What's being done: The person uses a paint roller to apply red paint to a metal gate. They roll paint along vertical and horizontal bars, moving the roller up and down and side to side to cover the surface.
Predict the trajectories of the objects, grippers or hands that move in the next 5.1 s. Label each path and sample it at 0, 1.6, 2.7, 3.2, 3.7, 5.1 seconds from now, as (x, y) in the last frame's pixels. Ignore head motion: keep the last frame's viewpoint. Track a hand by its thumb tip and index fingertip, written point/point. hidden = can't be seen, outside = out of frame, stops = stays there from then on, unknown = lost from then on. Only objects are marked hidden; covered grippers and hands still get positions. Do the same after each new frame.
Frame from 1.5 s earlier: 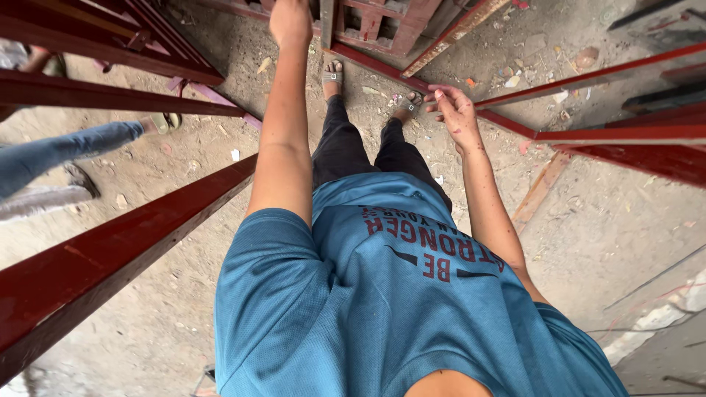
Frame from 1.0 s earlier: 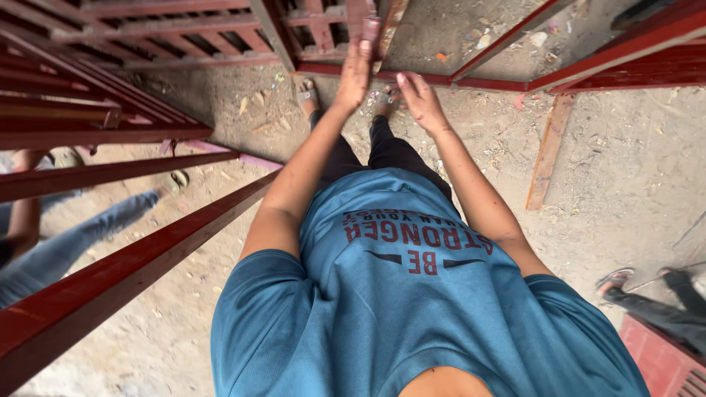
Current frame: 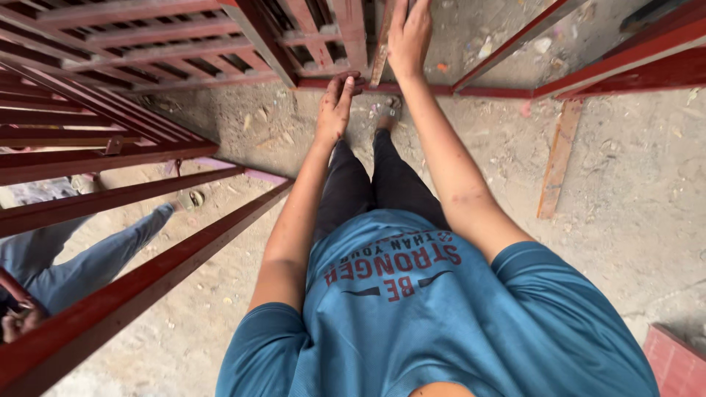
small red paint roller: hidden hidden hidden (501, 88) (591, 54) outside
left hand: (352, 78)/(356, 71) (343, 65)/(349, 58) (343, 73)/(349, 64) (369, 66)/(362, 49) (351, 7)/(367, 7) (330, 110)/(323, 100)

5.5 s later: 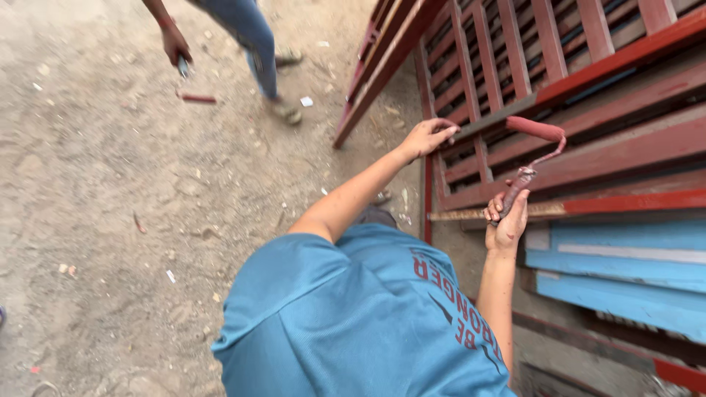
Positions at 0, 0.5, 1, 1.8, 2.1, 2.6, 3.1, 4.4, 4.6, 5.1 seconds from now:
small red paint roller: (528, 165) (489, 142) (498, 150) (515, 171) (525, 187) (556, 209) (606, 272) (622, 318) (624, 322) (616, 319)
left hand: (456, 128)/(457, 127) (412, 117)/(417, 116) (422, 113)/(427, 114) (424, 118)/(430, 119) (434, 121)/(441, 123) (428, 119)/(435, 121) (415, 113)/(422, 115) (430, 115)/(437, 119) stops
right hand: (529, 194)/(510, 183) (492, 168)/(474, 160) (497, 175)/(480, 168) (512, 198)/(497, 188) (512, 209)/(504, 199) (538, 233)/(534, 219) (584, 285)/(580, 265) (601, 322)/(594, 309) (602, 324)/(594, 311) (597, 322)/(588, 311)

